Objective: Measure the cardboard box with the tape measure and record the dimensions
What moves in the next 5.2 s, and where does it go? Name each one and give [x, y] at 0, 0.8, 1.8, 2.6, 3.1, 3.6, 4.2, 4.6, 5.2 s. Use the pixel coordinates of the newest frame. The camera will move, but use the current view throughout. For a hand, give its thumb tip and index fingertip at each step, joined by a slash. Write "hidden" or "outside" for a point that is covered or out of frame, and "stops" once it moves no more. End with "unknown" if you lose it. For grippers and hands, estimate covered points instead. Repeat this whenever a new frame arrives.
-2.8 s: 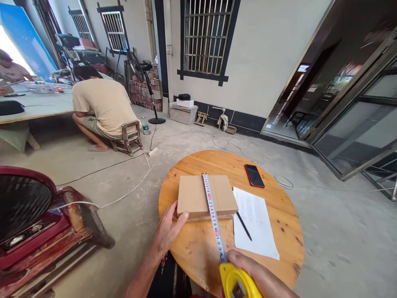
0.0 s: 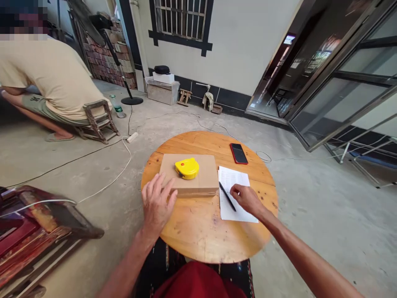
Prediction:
black pen: [227, 196] [288, 196] [265, 201] [270, 204] [266, 202] [264, 200] [250, 200] [248, 200] [247, 201]
left hand: [173, 190]/[174, 180] [229, 211]/[235, 196] [223, 207]/[230, 211] [227, 220]/[231, 217] [227, 220]/[232, 218] [228, 216]/[231, 216] [225, 218]/[230, 215] stops
right hand: [234, 191]/[232, 195] [277, 197]/[273, 197] [255, 197]/[251, 203] [260, 200]/[256, 205] [258, 199]/[255, 206] [250, 197]/[249, 199] [236, 199]/[236, 201] [235, 200]/[233, 203] [234, 200]/[232, 204]

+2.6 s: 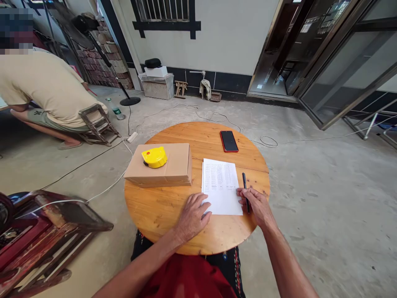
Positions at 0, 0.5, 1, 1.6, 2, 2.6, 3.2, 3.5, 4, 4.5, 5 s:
black pen: [246, 193] [241, 192] [237, 189] [227, 192] [225, 192] [224, 193] [226, 192] stops
right hand: [242, 189]/[240, 195] [238, 189]/[237, 196] [228, 186]/[229, 189] [216, 189]/[217, 192] [215, 190]/[215, 194] [215, 190]/[214, 195] [216, 189]/[216, 193] stops

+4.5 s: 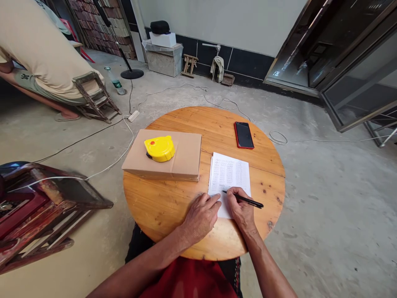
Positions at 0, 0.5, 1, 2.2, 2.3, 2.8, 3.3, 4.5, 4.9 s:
right hand: [229, 192]/[227, 196] [229, 191]/[227, 194] [227, 192]/[226, 195] [229, 191]/[228, 195] [229, 191]/[227, 195] [228, 192]/[227, 195] [232, 191]/[230, 195] [230, 192]/[228, 196] [237, 189]/[235, 188]

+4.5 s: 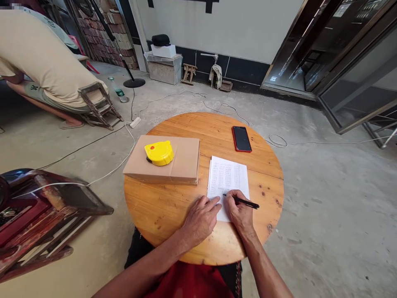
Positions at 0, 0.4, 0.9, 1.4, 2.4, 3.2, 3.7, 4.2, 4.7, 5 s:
brown cardboard box: [163, 161] [163, 161] [163, 161] [163, 161] hidden [162, 195] stops
yellow tape measure: [159, 153] [159, 153] [159, 153] [159, 153] [161, 149] [217, 193] outside outside outside [254, 212]
black pen: [241, 201] [248, 201] [230, 192] stops
left hand: [213, 214]/[222, 208] [213, 213]/[221, 208] [213, 213]/[220, 211] [212, 216]/[218, 215] unknown
right hand: [228, 194]/[227, 199] [236, 192]/[233, 190] [241, 191]/[228, 180] [245, 225]/[243, 213] [153, 159]/[164, 139] [223, 196]/[217, 184] outside/[185, 297] outside outside/[224, 290] [234, 219]/[224, 203]

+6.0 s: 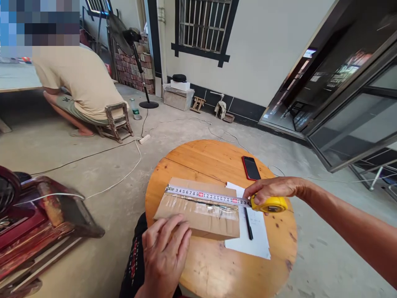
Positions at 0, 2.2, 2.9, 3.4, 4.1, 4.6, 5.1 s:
brown cardboard box: [200, 209] [203, 198] [199, 203] [198, 203] [198, 202] [196, 203] [198, 199]
yellow tape measure: [270, 203] [261, 275] [250, 228] [241, 255] outside outside outside
left hand: [184, 227]/[189, 224] [177, 216]/[162, 196] [168, 210]/[163, 197] [165, 224]/[163, 204] [167, 222]/[166, 206] [167, 222]/[166, 206] [148, 222]/[138, 203]
right hand: [257, 203]/[247, 206] [262, 249]/[249, 238] [251, 207]/[242, 204] unknown

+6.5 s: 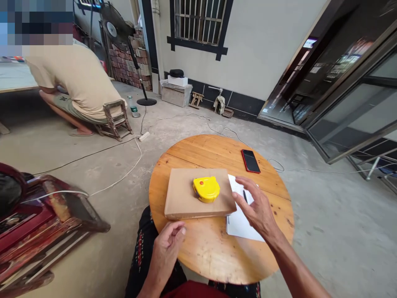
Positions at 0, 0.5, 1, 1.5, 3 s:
black pen: [245, 196] [245, 196] [254, 202] [318, 235] [268, 220]
left hand: [186, 227]/[186, 224] [181, 205]/[178, 203] [229, 248]/[237, 242] [242, 239]/[249, 234] [242, 232]/[248, 224]
right hand: [233, 192]/[233, 181] [222, 212]/[220, 199] [256, 212]/[255, 212] [308, 233]/[307, 228] [253, 213]/[250, 216]

